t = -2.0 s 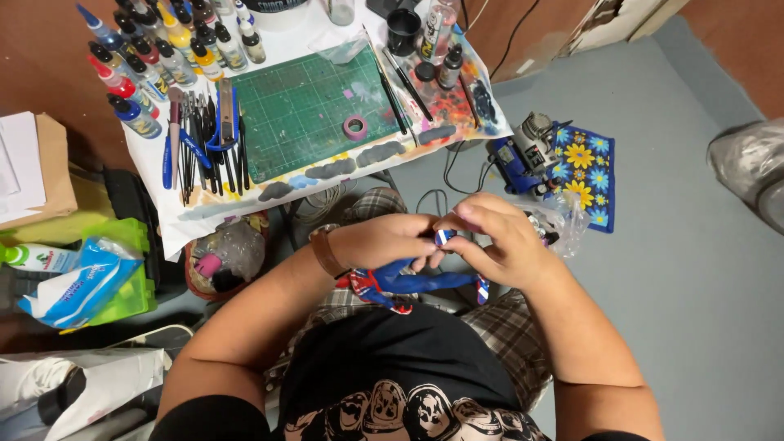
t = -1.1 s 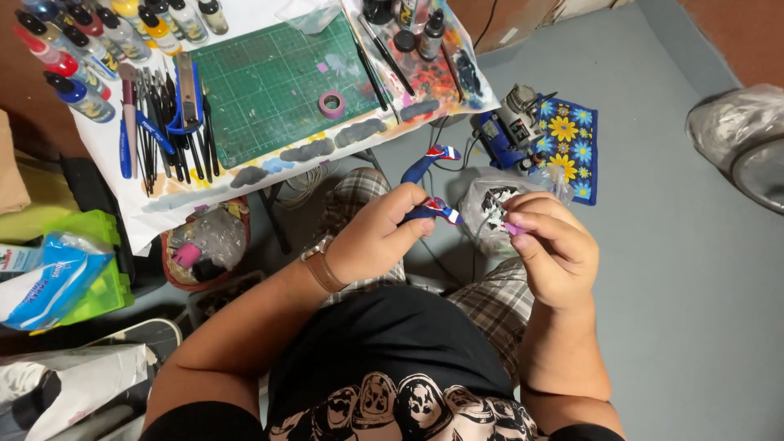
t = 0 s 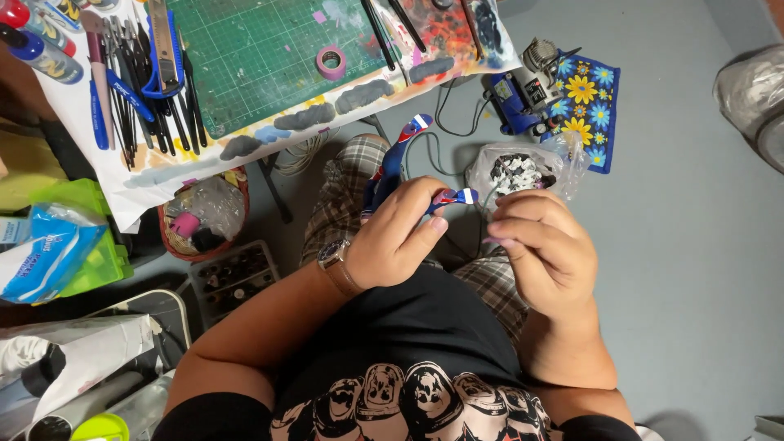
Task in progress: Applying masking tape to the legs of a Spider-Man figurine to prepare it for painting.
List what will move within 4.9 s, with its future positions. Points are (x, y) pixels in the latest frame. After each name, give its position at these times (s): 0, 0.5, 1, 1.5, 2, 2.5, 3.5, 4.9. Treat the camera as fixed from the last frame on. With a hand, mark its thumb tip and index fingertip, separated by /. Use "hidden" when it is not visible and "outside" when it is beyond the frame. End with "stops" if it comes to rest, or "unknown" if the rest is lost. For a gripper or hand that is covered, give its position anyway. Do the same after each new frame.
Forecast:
small piece of purple masking tape: (496, 239) (460, 223) (457, 221) (459, 216) (460, 217) (461, 217) (460, 217) (456, 211)
left hand: (442, 214)/(453, 197) (453, 230)/(469, 173) (452, 218)/(479, 181) (452, 216)/(480, 184) (452, 215)/(481, 187) (451, 216)/(480, 189) (452, 206)/(457, 218) (457, 210)/(454, 221)
right hand: (498, 234)/(489, 229) (479, 230)/(499, 199) (472, 229)/(491, 207) (470, 228)/(492, 213) (470, 227)/(491, 215) (469, 228)/(489, 217) (467, 224)/(486, 215) (471, 219)/(492, 219)

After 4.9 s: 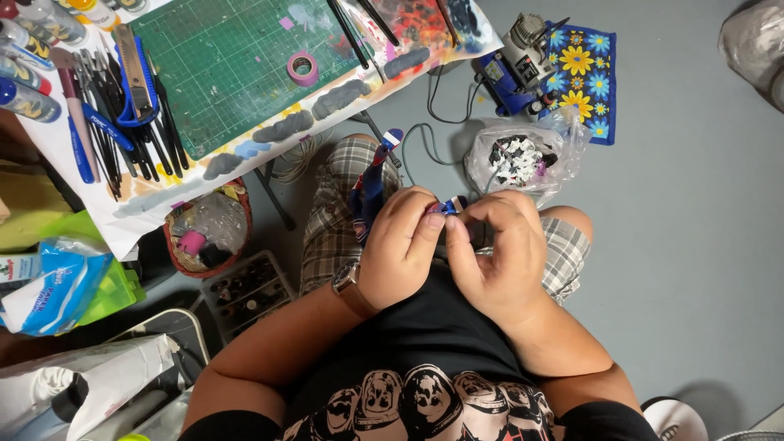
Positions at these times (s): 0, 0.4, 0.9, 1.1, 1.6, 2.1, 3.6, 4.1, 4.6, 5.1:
blue and red Spider-Man figurine: (372, 195) (368, 188) (368, 189) (368, 188) (370, 189) (371, 189) (404, 184) (410, 183) (373, 179) (364, 176)
small piece of purple masking tape: (437, 209) (437, 210) (435, 211) (432, 212) (431, 213) (423, 212) hidden hidden (427, 247) (423, 237)
left hand: (438, 209)/(437, 219) (425, 199)/(431, 210) (435, 206)/(431, 209) (434, 206)/(429, 212) (434, 207)/(426, 216) (435, 208)/(427, 218) (444, 228)/(422, 243) (459, 258)/(431, 253) (457, 258)/(422, 251) (451, 245)/(418, 243)
right hand: (453, 216)/(473, 215) (456, 214)/(475, 213) (458, 213)/(475, 212) (456, 213)/(474, 212) (455, 217)/(472, 216) (456, 212)/(474, 213) (453, 233)/(477, 231) (467, 259)/(483, 241) (464, 249)/(468, 243) (462, 253)/(466, 248)

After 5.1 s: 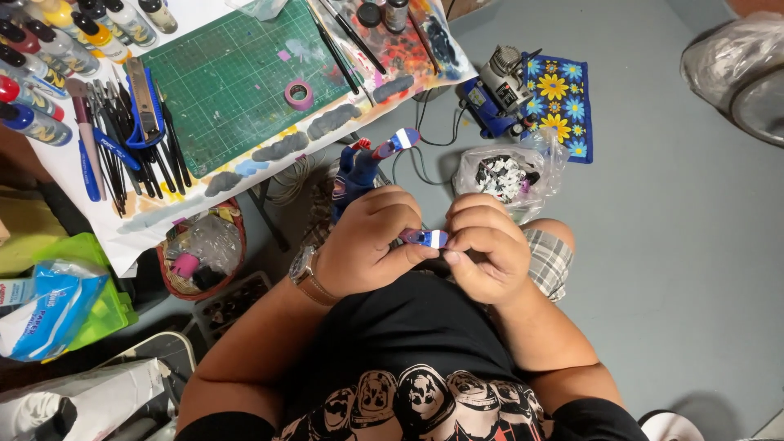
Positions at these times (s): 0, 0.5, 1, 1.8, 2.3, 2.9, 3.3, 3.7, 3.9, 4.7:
blue and red Spider-Man figurine: (356, 183) (378, 181) (387, 182) (395, 191) (399, 196) (359, 190) (346, 187) (351, 192) (370, 197) (390, 198)
small piece of purple masking tape: (412, 236) (408, 234) (408, 235) (413, 254) (425, 265) (424, 244) (429, 241) (425, 237) (433, 231) (442, 232)
left hand: (437, 242)/(407, 242) (434, 241)/(412, 240) (437, 241)/(418, 243) (441, 266)/(415, 260) (450, 277)/(422, 267) (450, 246)/(425, 242) (444, 234)/(423, 236) (445, 234)/(423, 239) (449, 231)/(430, 239) (442, 226)/(444, 245)
right hand: (447, 250)/(451, 247) (448, 243)/(450, 244) (448, 240)/(450, 241) (450, 259)/(447, 254) (456, 265)/(450, 257) (467, 235)/(460, 225) (463, 226)/(452, 221) (450, 242)/(447, 220) (451, 237)/(452, 218) (452, 236)/(459, 222)

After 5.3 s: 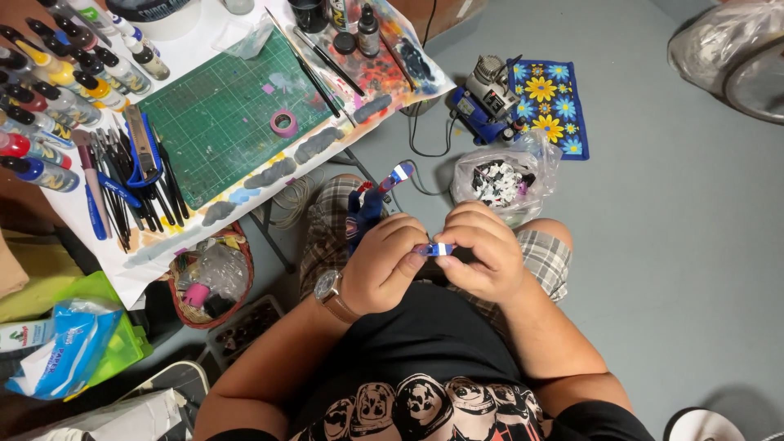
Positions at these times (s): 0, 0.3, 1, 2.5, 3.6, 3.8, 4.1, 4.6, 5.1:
blue and red Spider-Man figurine: (368, 211) (374, 213) (392, 214) (378, 213) (374, 212) (379, 212) (386, 217) (390, 216) (382, 216)
small piece of purple masking tape: (421, 250) (423, 269) (425, 270) (428, 280) (427, 276) (429, 276) (430, 270) (426, 262) (424, 261)
left hand: (419, 246)/(423, 260) (421, 276)/(425, 268) (426, 275)/(427, 276) (431, 278)/(429, 275) (431, 273)/(429, 270) (432, 269)/(430, 270) (429, 270)/(429, 272) (425, 261)/(426, 270) (423, 262)/(426, 265)
right hand: (437, 255)/(438, 239) (434, 271)/(439, 245) (432, 276)/(435, 264) (433, 285)/(435, 272) (434, 282)/(437, 258) (435, 282)/(431, 268) (434, 276)/(438, 265) (434, 268)/(437, 256) (435, 268)/(438, 251)

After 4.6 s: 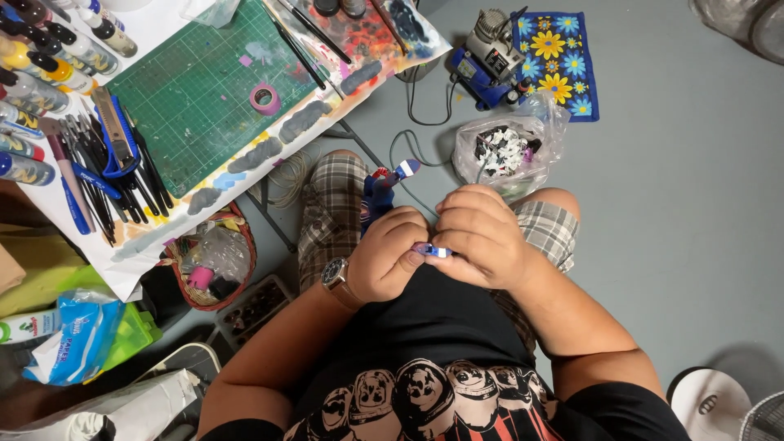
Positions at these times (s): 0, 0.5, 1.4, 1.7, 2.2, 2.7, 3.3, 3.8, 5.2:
blue and red Spider-Man figurine: (380, 200) (371, 201) (383, 199) (383, 199) (361, 205) (346, 203) (349, 205) (353, 209) (339, 179)
small piece of purple masking tape: (420, 249) (419, 247) (418, 248) (420, 237) (423, 238) (428, 241) (426, 240) (422, 227) (389, 193)
left hand: (419, 249)/(421, 256) (416, 251)/(421, 251) (418, 247)/(419, 257) (417, 236)/(423, 251) (423, 239)/(424, 243) (430, 245)/(423, 239) (428, 244)/(422, 240) (418, 231)/(420, 235) (379, 184)/(393, 209)
right hand: (429, 255)/(433, 241) (431, 254)/(433, 235) (447, 243)/(429, 243) (447, 246)/(428, 233) (447, 246)/(431, 223) (465, 222)/(442, 219) (458, 228)/(441, 215) (431, 231)/(431, 215) (398, 210)/(402, 177)

